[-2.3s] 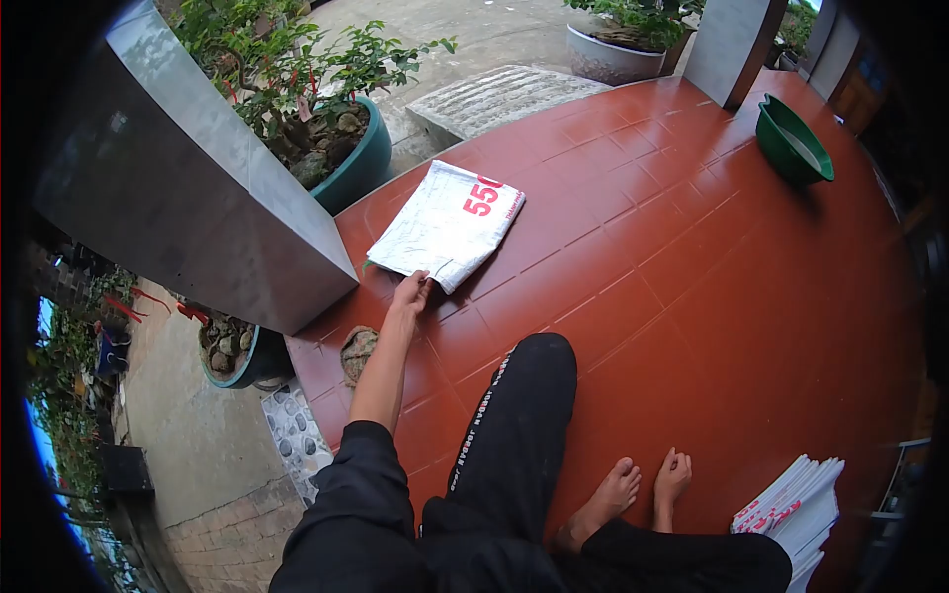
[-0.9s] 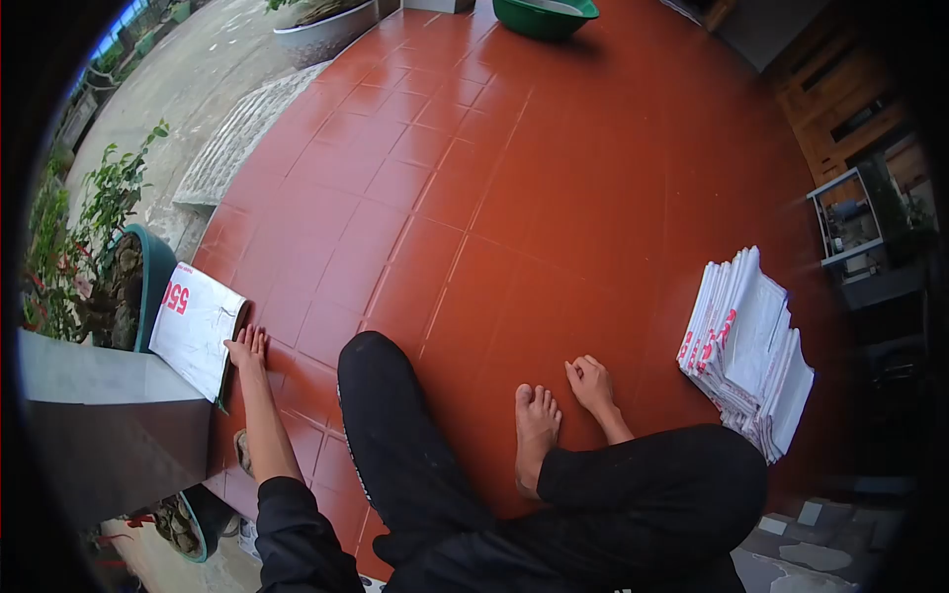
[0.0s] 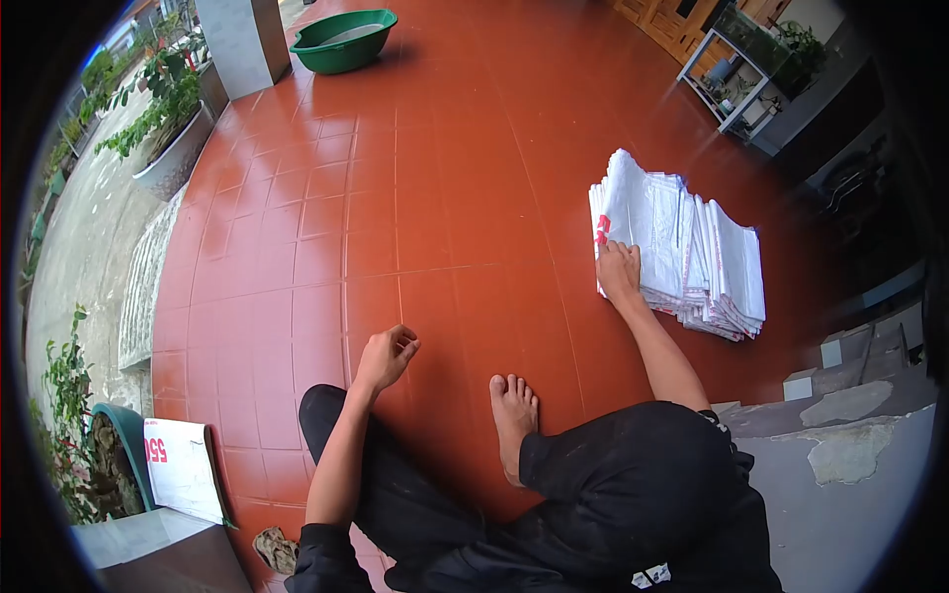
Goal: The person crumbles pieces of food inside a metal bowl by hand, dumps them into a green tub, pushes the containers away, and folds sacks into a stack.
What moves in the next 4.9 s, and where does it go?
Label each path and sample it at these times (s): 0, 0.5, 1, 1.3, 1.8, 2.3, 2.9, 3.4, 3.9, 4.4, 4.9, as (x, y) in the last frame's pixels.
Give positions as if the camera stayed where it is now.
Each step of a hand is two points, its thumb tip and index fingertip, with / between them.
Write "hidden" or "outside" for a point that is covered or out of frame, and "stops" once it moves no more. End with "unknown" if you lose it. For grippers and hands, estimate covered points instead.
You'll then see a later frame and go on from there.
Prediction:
white woven sack with red 552SF print: (638, 225) (530, 301) (533, 296) (476, 309) (435, 324) (480, 308) (588, 212) (512, 233) (412, 66) (415, 281) (421, 272)
left hand: (417, 342)/(410, 340) (408, 342)/(399, 337) (416, 336)/(409, 332) (419, 332)/(408, 281) (450, 358)/(452, 333) (399, 377)/(397, 334) (432, 388)/(413, 384) (328, 314)/(326, 301) unknown
right hand: (602, 257)/(604, 252) (532, 320)/(542, 302) (509, 321)/(508, 302) (461, 395)/(440, 399) (510, 354)/(493, 303) (591, 195)/(585, 173) (803, 15)/outside (723, 35)/(716, 27) (880, 122)/(889, 124) (685, 307)/(672, 292) (664, 253)/(658, 252)

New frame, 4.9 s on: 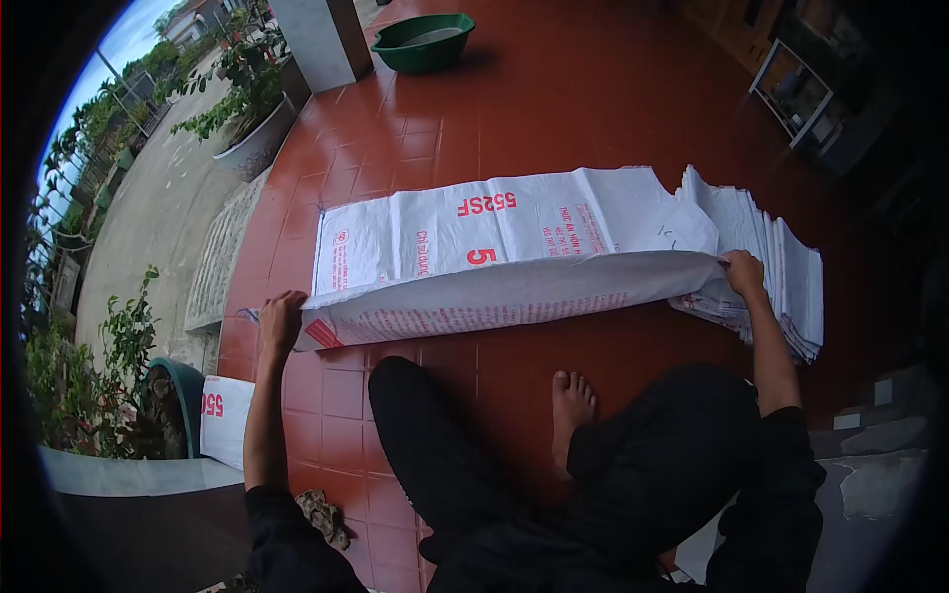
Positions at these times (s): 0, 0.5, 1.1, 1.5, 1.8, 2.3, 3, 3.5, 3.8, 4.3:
white woven sack with red 552SF print: (504, 259) (473, 167) (480, 273) (481, 284) (480, 305) (471, 277) (467, 267) (469, 278) (461, 275) (452, 284)
left hand: (299, 301)/(303, 299) (162, 292)/(163, 263) (285, 390)/(287, 381) (268, 394)/(267, 383) (226, 406)/(225, 395) (208, 340)/(206, 338) (278, 273)/(263, 270) (287, 355)/(271, 336) (280, 366)/(281, 356) (254, 363)/(254, 359)
right hand: (730, 264)/(724, 263) (816, 183)/(811, 153) (722, 321)/(712, 303) (725, 332)/(713, 322) (737, 341)/(737, 334) (735, 240)/(734, 237) (651, 193)/(648, 173) (660, 268)/(669, 261) (655, 279)/(663, 257) (638, 285)/(657, 271)

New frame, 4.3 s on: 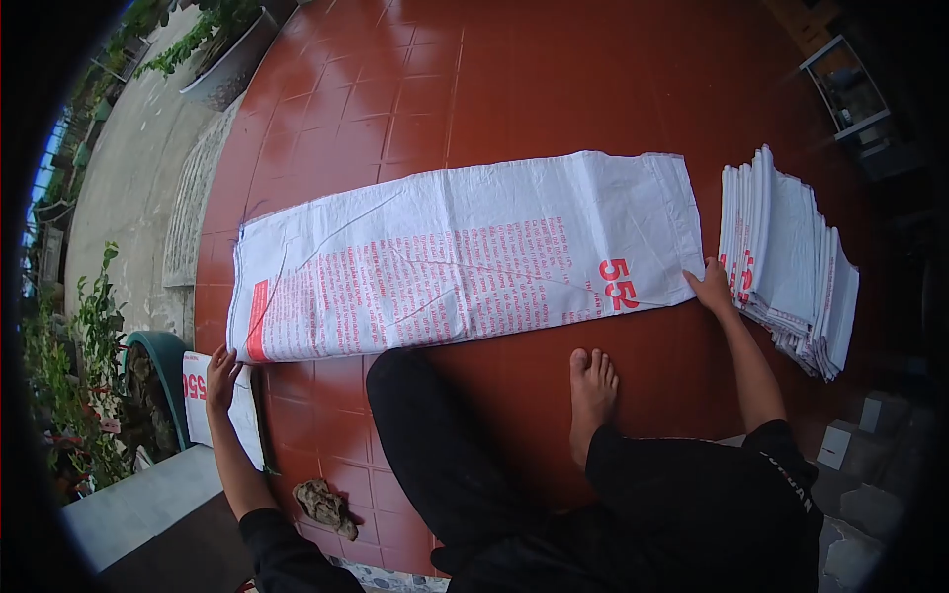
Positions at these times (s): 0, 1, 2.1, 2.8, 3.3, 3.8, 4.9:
white woven sack with red 552SF print: (467, 255) (477, 260) (584, 225) (553, 225) (561, 227) (562, 227) (500, 227)
left hand: (228, 350)/(229, 341) (259, 355)/(255, 353) (441, 290)/(434, 296) (440, 284)/(431, 281) (450, 274)/(436, 294) (451, 278)/(435, 289) (448, 280)/(437, 275)
right hand: (684, 273)/(707, 259) (698, 253)/(692, 249) (572, 245)/(565, 197) (482, 308)/(459, 280) (495, 314)/(497, 274) (678, 284)/(705, 292) (484, 317)/(465, 287)

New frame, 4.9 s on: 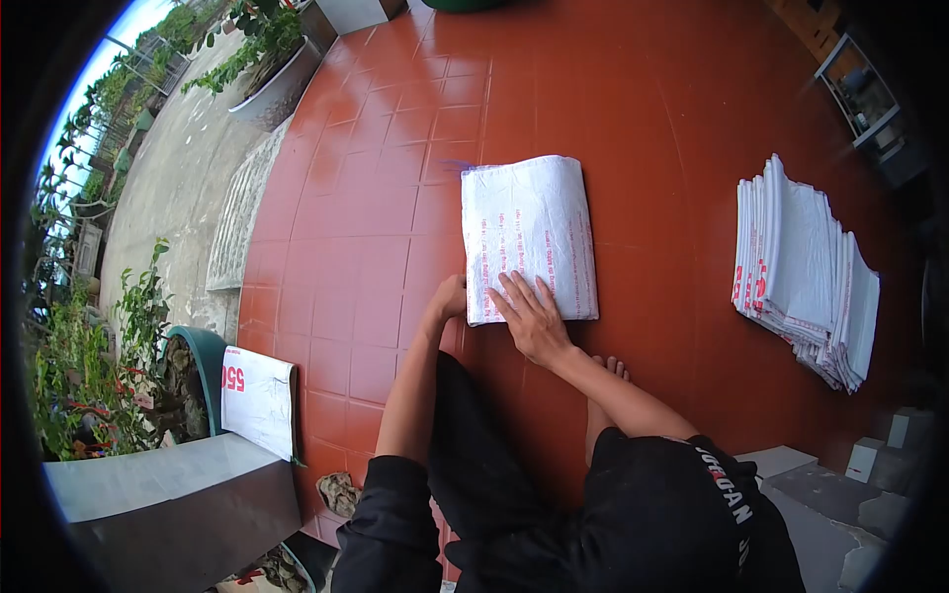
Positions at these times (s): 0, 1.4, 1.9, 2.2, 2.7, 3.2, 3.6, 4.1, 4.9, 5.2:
white woven sack with red 552SF print: (528, 239) (537, 206) (552, 254) (549, 248) (536, 252) (386, 305) (208, 372) (240, 408) (232, 420) (241, 409)
left hand: (482, 289)/(473, 285) (502, 258)/(497, 262) (528, 281)/(534, 279) (534, 298)/(535, 287) (509, 291)/(491, 292) (412, 284)/(403, 269) (234, 407)/(229, 402) (267, 431)/(244, 442) (277, 377)/(270, 368) (292, 364)/(279, 360)
right hand: (512, 314)/(495, 287) (601, 241)/(594, 219) (611, 290)/(590, 280) (606, 288)/(590, 280) (604, 292)/(601, 299) (596, 313)/(595, 315) (594, 330)/(594, 322) (597, 339)/(596, 334) (600, 344)/(598, 342) (607, 352)/(604, 347)

